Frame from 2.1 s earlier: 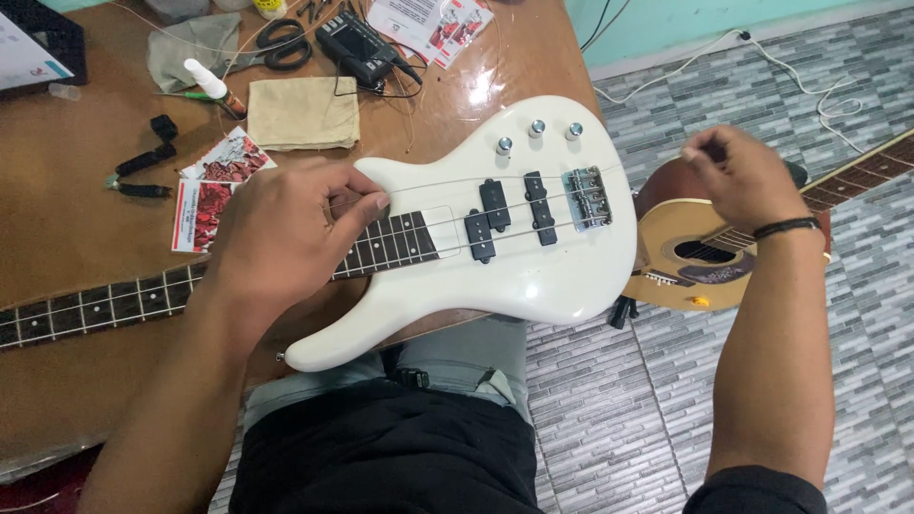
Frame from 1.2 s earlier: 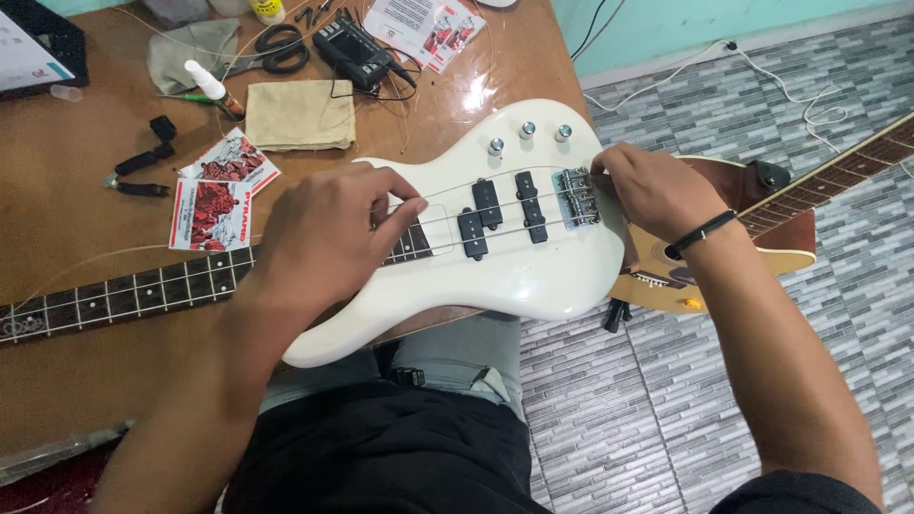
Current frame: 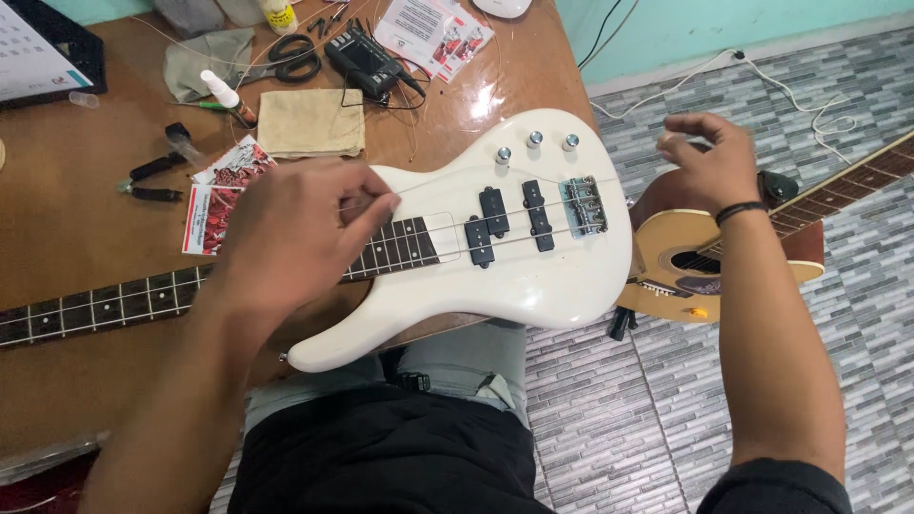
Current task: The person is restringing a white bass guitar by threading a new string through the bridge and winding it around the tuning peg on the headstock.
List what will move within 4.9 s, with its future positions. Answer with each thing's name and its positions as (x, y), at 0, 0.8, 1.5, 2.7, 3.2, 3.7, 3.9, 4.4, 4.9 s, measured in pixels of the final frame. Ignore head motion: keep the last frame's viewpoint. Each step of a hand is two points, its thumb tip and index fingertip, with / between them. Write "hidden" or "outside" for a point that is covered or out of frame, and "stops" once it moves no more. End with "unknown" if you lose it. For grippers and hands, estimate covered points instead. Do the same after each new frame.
thin metal bass string: (493, 164) (541, 147) (547, 201) (614, 172) (617, 182) (603, 181) (603, 176) (610, 177) (632, 172)
left hand: (388, 200)/(381, 212) (471, 206)/(465, 214) (479, 200)/(469, 201) (537, 204)/(536, 188) (576, 164)/(563, 176) (557, 166)/(578, 172) (563, 165)/(576, 192) (581, 175)/(576, 174) (590, 182)/(605, 188)
right hand: (664, 137)/(666, 128) (639, 158)/(639, 141) (645, 149)/(639, 139) (677, 145)/(689, 124) (705, 118)/(709, 97) (619, 187)/(627, 143) (612, 177)/(624, 143) (641, 155)/(656, 141) (675, 134)/(697, 121)

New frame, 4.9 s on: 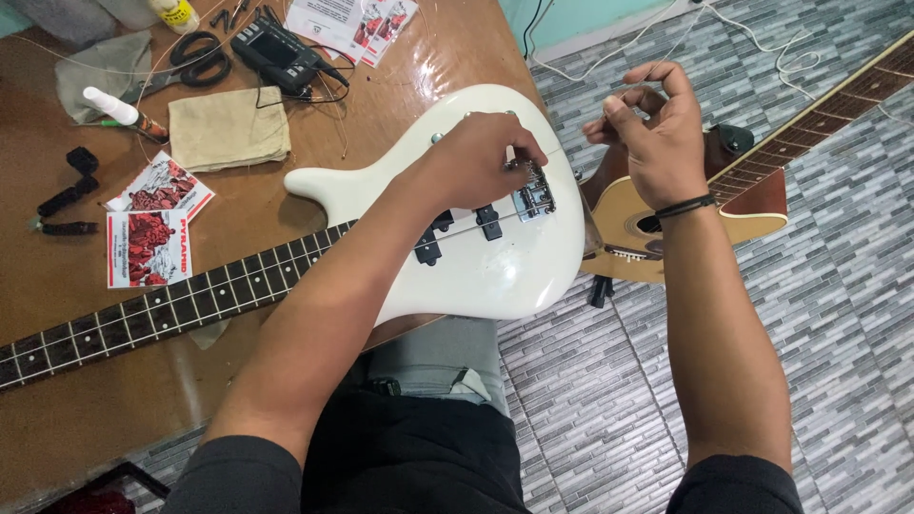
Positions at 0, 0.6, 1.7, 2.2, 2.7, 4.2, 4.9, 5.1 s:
thin metal bass string: (568, 146) (566, 139) (565, 136) (543, 138) (548, 144) (549, 143) (540, 132) (548, 137)
left hand: (526, 162)/(544, 166) (529, 167)/(532, 169) (539, 150)/(519, 147) (533, 133)/(495, 157) (529, 163)/(542, 147) (525, 154)/(513, 157) (507, 148)/(532, 153) (506, 148)/(514, 160)
right hand: (609, 100)/(630, 83) (621, 90)/(644, 75) (620, 86)/(641, 78) (547, 130)/(564, 98) (550, 120)/(572, 98) (553, 135)/(584, 121) (547, 133)/(570, 117) (550, 132)/(576, 120)

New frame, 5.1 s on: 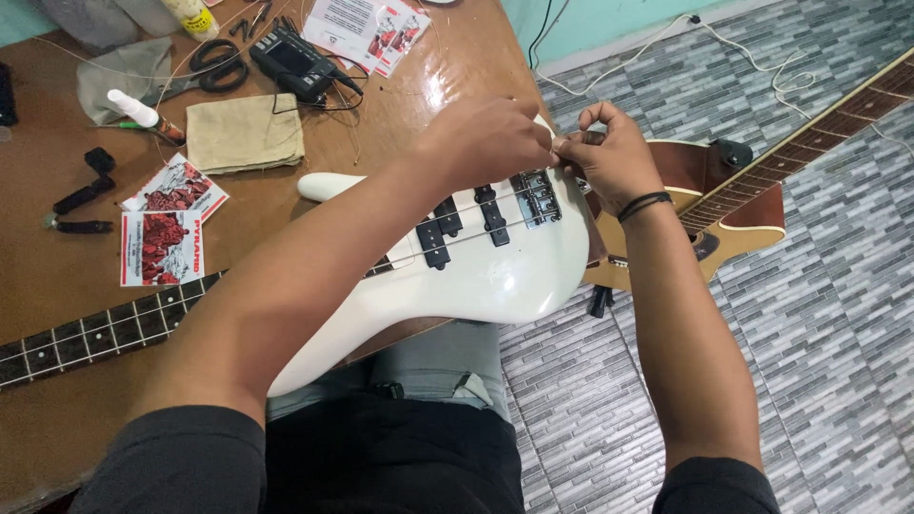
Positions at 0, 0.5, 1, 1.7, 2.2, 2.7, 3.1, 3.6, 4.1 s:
thin metal bass string: (554, 147) (557, 144) (546, 143) (543, 151) (535, 157) (552, 151) (553, 151) (552, 144) (546, 146)
left hand: (513, 157)/(521, 169) (536, 170)/(543, 160) (538, 152)/(532, 145) (530, 148)/(510, 160) (522, 144)/(505, 164) (536, 146)/(511, 170) (521, 163)/(536, 164) (534, 165)/(540, 163) (534, 178)/(538, 174)
right hand: (556, 142)/(582, 131) (559, 138)/(583, 124) (559, 134)/(589, 117) (550, 146)/(570, 127) (546, 161)/(545, 161) (557, 152)/(555, 162) (557, 150)/(558, 155) (549, 147)/(544, 136) (549, 137)/(558, 126)

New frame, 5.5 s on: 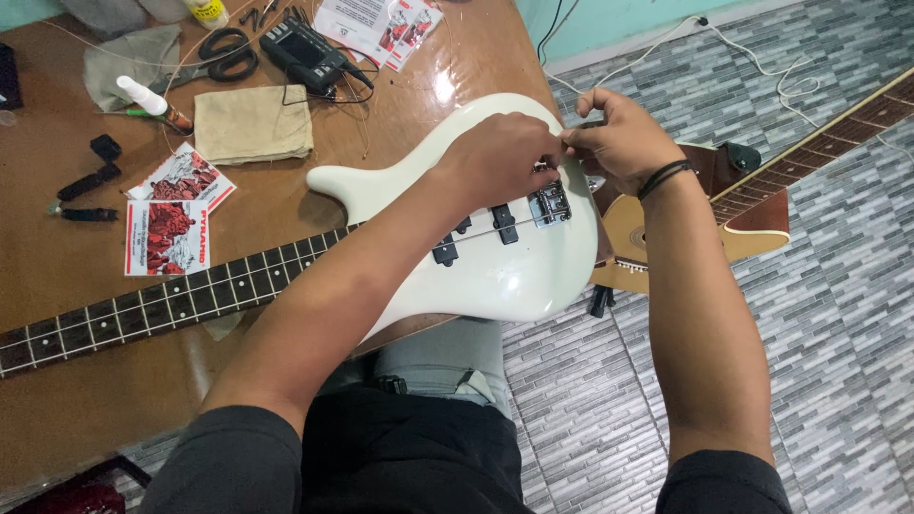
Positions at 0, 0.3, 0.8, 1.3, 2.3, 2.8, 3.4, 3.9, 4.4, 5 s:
thin metal bass string: (563, 143) (565, 155) (580, 136) (574, 140) (557, 163) (565, 153) (580, 154) (563, 157) stops
left hand: (554, 176)/(551, 169) (560, 179)/(550, 160) (548, 170)/(535, 168) (541, 160)/(533, 168) (540, 155)/(537, 164) (544, 159)/(539, 164) (536, 160)/(535, 172) (552, 153)/(543, 158) (557, 164)/(555, 137) (546, 171)/(565, 147)
right hand: (566, 133)/(581, 117) (574, 133)/(589, 112) (613, 95)/(643, 86) (607, 96)/(640, 104) (566, 160)/(572, 160) (568, 159)/(575, 170) (558, 159)/(563, 172) (565, 161)/(566, 158) stops

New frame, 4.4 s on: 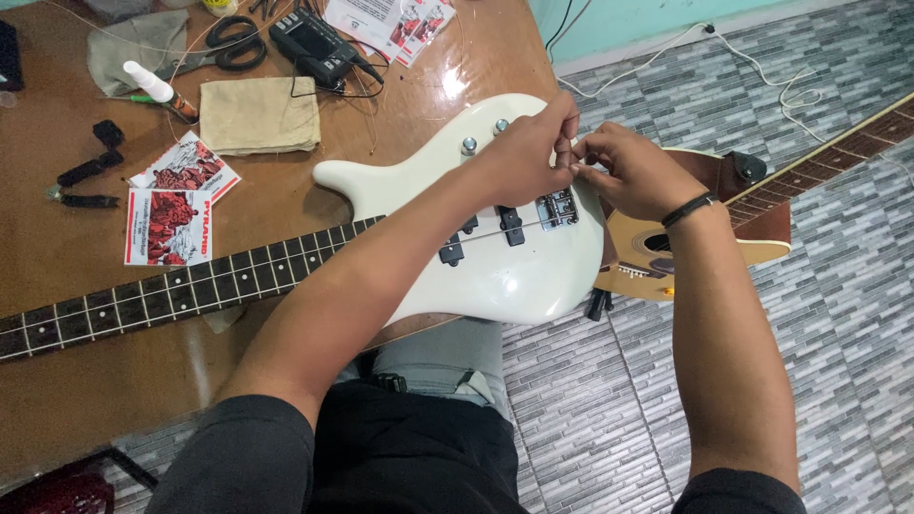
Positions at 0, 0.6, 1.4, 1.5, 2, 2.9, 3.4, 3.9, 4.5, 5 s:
left hand: (569, 169)/(568, 142) (556, 176)/(576, 153) (570, 163)/(554, 164) (565, 161)/(545, 158) (569, 157)/(551, 175) (572, 159)/(566, 158) (558, 161)/(552, 165) (563, 166)/(544, 178) (554, 170)/(556, 169) (542, 153)/(550, 172)
right hand: (579, 169)/(574, 171) (576, 171)/(574, 168) (575, 171)/(573, 169) (574, 176)/(570, 168) (600, 160)/(608, 160) (584, 159)/(602, 163) (583, 149)/(608, 169) (586, 143)/(607, 161) (595, 153)/(616, 174) (604, 168)/(614, 196)

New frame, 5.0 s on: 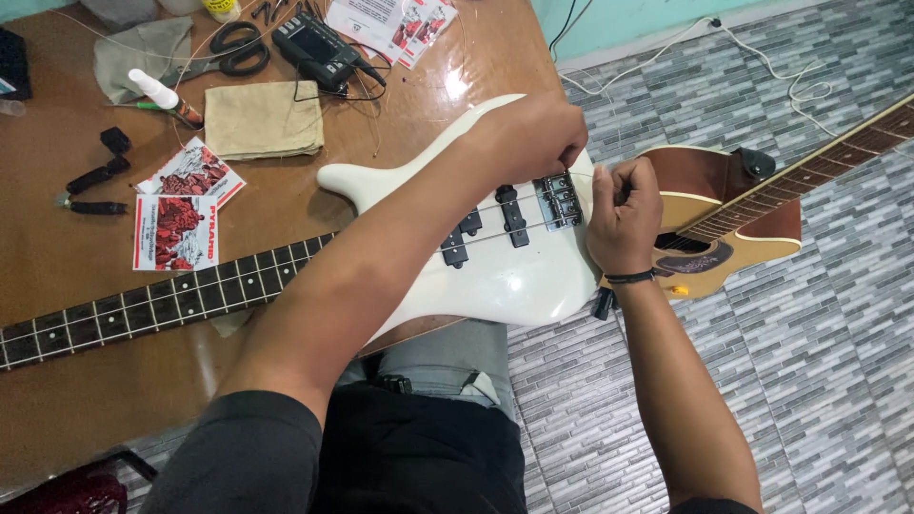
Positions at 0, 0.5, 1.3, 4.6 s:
thin metal bass string: (583, 174) (588, 166) (623, 143) outside
left hand: (543, 153)/(551, 172) (557, 174)/(555, 177) (608, 161)/(663, 54) unknown
right hand: (605, 167)/(616, 195) (622, 152)/(627, 182) (637, 100)/(672, 145) outside

